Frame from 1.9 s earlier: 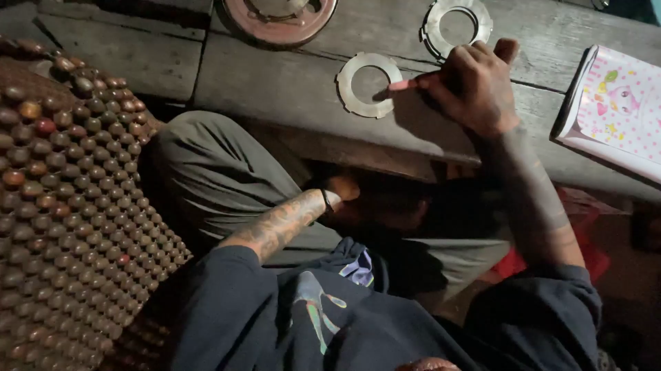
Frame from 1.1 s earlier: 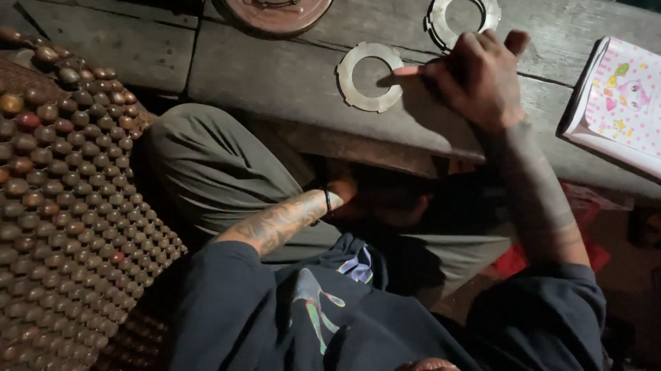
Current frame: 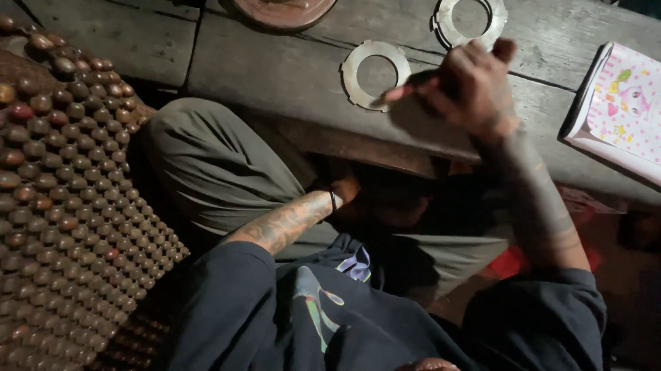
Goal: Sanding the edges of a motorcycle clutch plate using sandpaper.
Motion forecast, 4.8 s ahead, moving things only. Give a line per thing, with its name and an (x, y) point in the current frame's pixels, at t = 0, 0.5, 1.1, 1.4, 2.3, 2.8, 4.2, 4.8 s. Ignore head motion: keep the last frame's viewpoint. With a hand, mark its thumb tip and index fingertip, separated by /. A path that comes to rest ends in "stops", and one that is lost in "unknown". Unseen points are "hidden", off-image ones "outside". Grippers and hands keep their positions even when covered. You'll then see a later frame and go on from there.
pink toothbrush: (407, 91) (411, 94) (425, 80) (412, 93) (416, 87) (431, 68) (433, 69) (422, 87)
left hand: (365, 178)/(359, 177) (371, 186)/(366, 185) (370, 181)/(362, 183) (348, 156)/(327, 164) (368, 180)/(366, 175) (372, 182)/(369, 177) (359, 170)/(353, 166) (346, 168)/(338, 169)

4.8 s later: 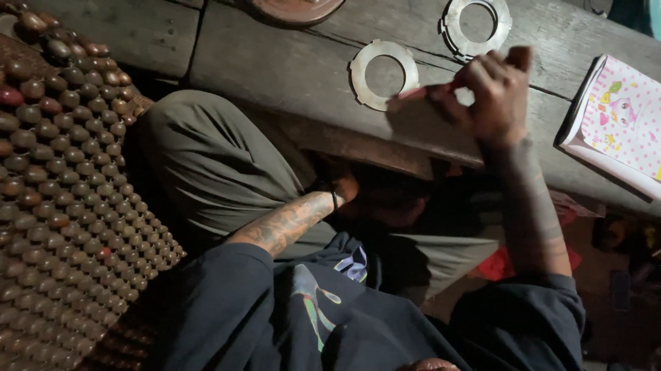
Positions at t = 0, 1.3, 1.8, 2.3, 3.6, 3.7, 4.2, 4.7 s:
pink toothbrush: (419, 93) (418, 84) (417, 92) (432, 79) (467, 107) (470, 114) (445, 120) (460, 111)
silver ring-shaped clutch plate: (383, 75) (383, 75) (383, 75) (383, 75) (413, 90) (411, 94) stops
left hand: (335, 167)/(327, 168) (358, 172)/(352, 165) (353, 169)/(344, 165) (346, 168)/(335, 168) (400, 126)/(442, 42) (394, 127)/(432, 48) (392, 126)/(428, 50) (391, 128)/(424, 54)
right hand: (426, 84)/(458, 86) (426, 84)/(456, 83) (428, 84)/(460, 85) (440, 79)/(468, 82) (474, 116)/(499, 119) (480, 114)/(502, 120) (460, 118)/(481, 121) (471, 114)/(492, 115)

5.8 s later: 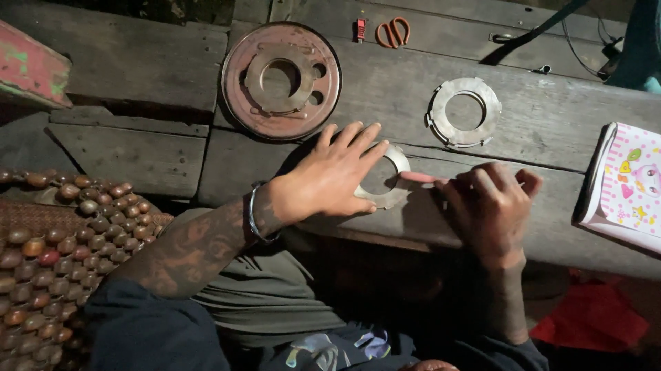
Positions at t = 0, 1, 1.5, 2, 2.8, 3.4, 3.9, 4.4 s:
pink toothbrush: (428, 179) (418, 191) (424, 184) (408, 202) (429, 183) (433, 179) (411, 201) (434, 175)
right hand: (438, 184)/(457, 188) (431, 190)/(448, 193) (433, 189)/(449, 190) (426, 196)/(444, 195) (440, 189)/(459, 192) (440, 185)/(462, 190) (428, 195)/(448, 196) (442, 183)/(466, 187)

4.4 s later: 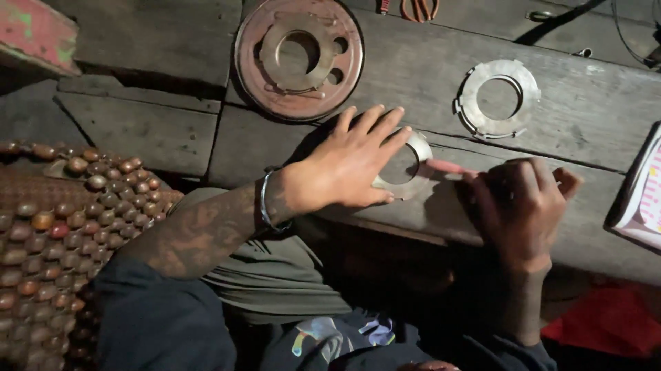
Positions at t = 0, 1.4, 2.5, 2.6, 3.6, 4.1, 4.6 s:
pink toothbrush: (454, 169) (428, 172) (439, 180) (424, 195) (435, 187) stops
silver ring-shaped clutch plate: (398, 164) (388, 165) (381, 175) (381, 175) (377, 176) (369, 196) (370, 182)
left hand: (389, 197)/(405, 128) (383, 208)/(393, 155) (379, 208)/(396, 148) (377, 208)/(397, 150) (365, 232)/(371, 191) (364, 232)/(366, 205) (361, 213)/(365, 190)
right hand: (462, 177)/(488, 184) (445, 184)/(455, 186) (459, 195)/(464, 187) (446, 206)/(450, 196) (453, 197)/(462, 190) stops

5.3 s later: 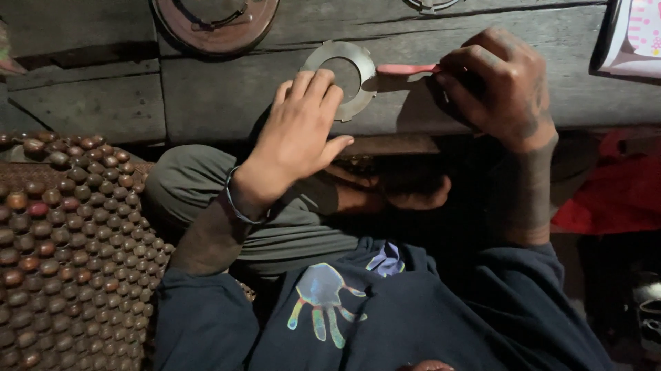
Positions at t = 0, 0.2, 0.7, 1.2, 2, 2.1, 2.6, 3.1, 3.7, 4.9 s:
silver ring-shaped clutch plate: (338, 80) (332, 86) (289, 80) (281, 82) (285, 78) (289, 75) (332, 103) (330, 93) (322, 79) (327, 79)
left hand: (348, 139)/(337, 96) (347, 142)/(334, 100) (296, 69)/(289, 72) (268, 54)/(265, 48) (281, 58)/(281, 57) (289, 60)/(289, 56) (339, 123)/(337, 120) (335, 138)/(340, 117) (335, 117)/(330, 62) (342, 144)/(341, 92)

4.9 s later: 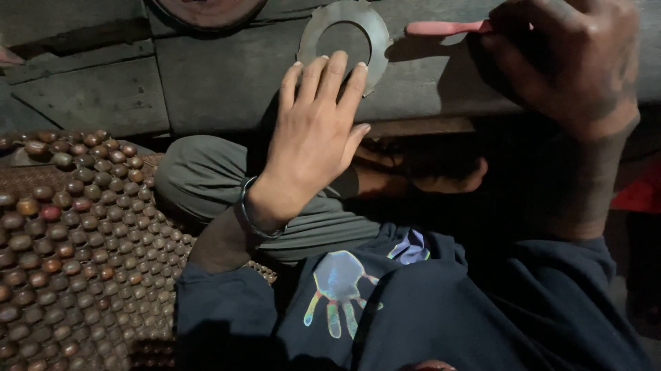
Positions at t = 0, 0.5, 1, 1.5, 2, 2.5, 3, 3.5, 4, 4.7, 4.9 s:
silver ring-shaped clutch plate: (343, 49) (346, 49) (347, 56) (347, 40) (348, 45) (347, 44) (347, 43) (351, 45) (349, 45) (356, 74) (361, 66)
left hand: (364, 125)/(360, 64) (353, 117)/(360, 66) (365, 129)/(362, 75) (387, 97)/(362, 20) (374, 92)/(371, 31) (374, 95)/(375, 36) (385, 117)/(373, 41) (367, 122)/(363, 56) (356, 124)/(353, 65) (351, 121)/(353, 91) (354, 118)/(352, 90)
right hand: (488, 36)/(506, 20) (487, 33)/(504, 17) (484, 36)/(501, 20) (489, 30)/(502, 15) (480, 26)/(495, 11) (480, 25)/(496, 11) (482, 24)/(497, 7) (488, 23)/(502, 10) (484, 26)/(499, 15) (487, 24)/(503, 10) (483, 26)/(500, 15)

